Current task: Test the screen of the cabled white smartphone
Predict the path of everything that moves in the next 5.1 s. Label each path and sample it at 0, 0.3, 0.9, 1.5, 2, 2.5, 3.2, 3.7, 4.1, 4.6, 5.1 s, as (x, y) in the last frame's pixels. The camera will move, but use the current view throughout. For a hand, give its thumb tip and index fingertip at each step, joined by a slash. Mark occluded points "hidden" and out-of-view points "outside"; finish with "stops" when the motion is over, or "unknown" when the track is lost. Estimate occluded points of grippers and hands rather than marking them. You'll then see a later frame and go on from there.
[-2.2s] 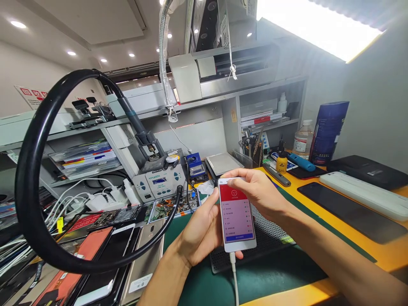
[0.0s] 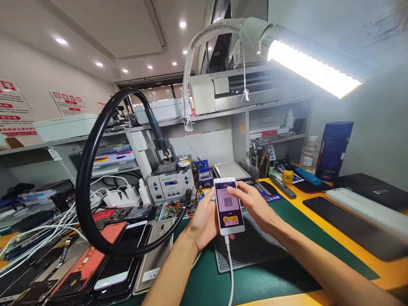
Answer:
white smartphone with cable: (228, 206) (235, 209) (230, 206) (229, 206) (229, 205) (227, 204) (220, 201) (218, 203) (221, 202) (227, 204) (226, 203)
left hand: (217, 187)/(242, 199) (224, 190)/(250, 202) (219, 188)/(243, 199) (219, 188)/(243, 199) (218, 187)/(242, 197) (217, 187)/(239, 196) (208, 184)/(233, 194) (208, 188)/(231, 198) (210, 189)/(232, 199) (215, 189)/(238, 199) (217, 190)/(235, 197)
right hand: (227, 187)/(225, 191) (226, 187)/(228, 189) (235, 184)/(229, 192) (235, 182)/(226, 192) (231, 184)/(228, 197) (232, 183)/(223, 192) (228, 188)/(215, 195) (223, 191)/(214, 199) unknown

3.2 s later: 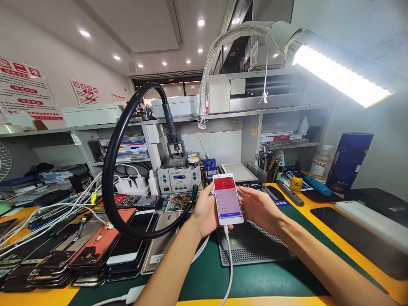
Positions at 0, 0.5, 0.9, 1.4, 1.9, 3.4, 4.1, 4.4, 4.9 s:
white smartphone with cable: (228, 199) (226, 201) (229, 200) (235, 202) stops
left hand: (217, 181)/(241, 193) (217, 185)/(238, 197) (218, 186)/(239, 198) (223, 187)/(246, 199) (226, 188)/(243, 197) (228, 189)/(246, 198) stops

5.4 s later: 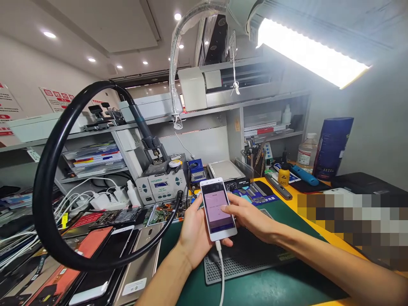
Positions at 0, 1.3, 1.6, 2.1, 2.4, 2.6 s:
right hand: (220, 207)/(213, 204) (225, 194)/(215, 206) (224, 194)/(214, 205) (224, 195)/(214, 206) (222, 200)/(213, 200) (223, 206)/(212, 199)

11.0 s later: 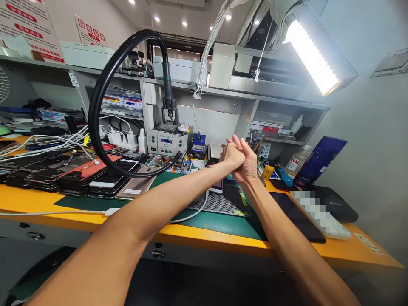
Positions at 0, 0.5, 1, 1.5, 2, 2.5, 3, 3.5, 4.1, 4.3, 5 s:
white smartphone with cable: (215, 183) (215, 183) (215, 183) (215, 183) (213, 178) (210, 174) (209, 168) (206, 160) (210, 171) (210, 172) (219, 185)
left hand: (256, 155)/(258, 146) (258, 153)/(254, 155) (220, 150)/(218, 150) (211, 158)/(205, 169) (205, 158)/(205, 166) (207, 157)/(215, 167) (205, 149)/(220, 159) (200, 142)/(214, 153) (200, 149)/(218, 160) (200, 149)/(217, 161) (210, 155)/(229, 172)

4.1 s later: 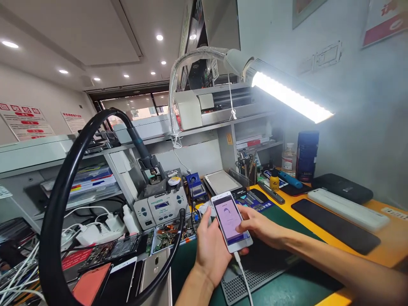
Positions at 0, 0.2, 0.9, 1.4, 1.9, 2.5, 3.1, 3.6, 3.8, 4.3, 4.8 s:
white smartphone with cable: (231, 221) (231, 221) (249, 233) (248, 235) (244, 231) (217, 215) (218, 216) (219, 218) (219, 219) stops
left hand: (211, 206)/(236, 208) (211, 206)/(236, 209) (226, 209)/(255, 217) (252, 244)/(252, 227) (240, 233)/(247, 225) (208, 207)/(221, 203) (207, 204)/(223, 205) (208, 205)/(224, 206) (210, 207)/(224, 206) stops
right hand: (240, 232)/(227, 218) (242, 233)/(228, 217) (227, 190)/(232, 205) (226, 195)/(228, 199) (228, 187)/(235, 203) (232, 215)/(218, 210) (233, 233)/(220, 220) (233, 233)/(220, 221) (231, 233)/(222, 222) (230, 231)/(221, 222) (229, 230)/(220, 223)

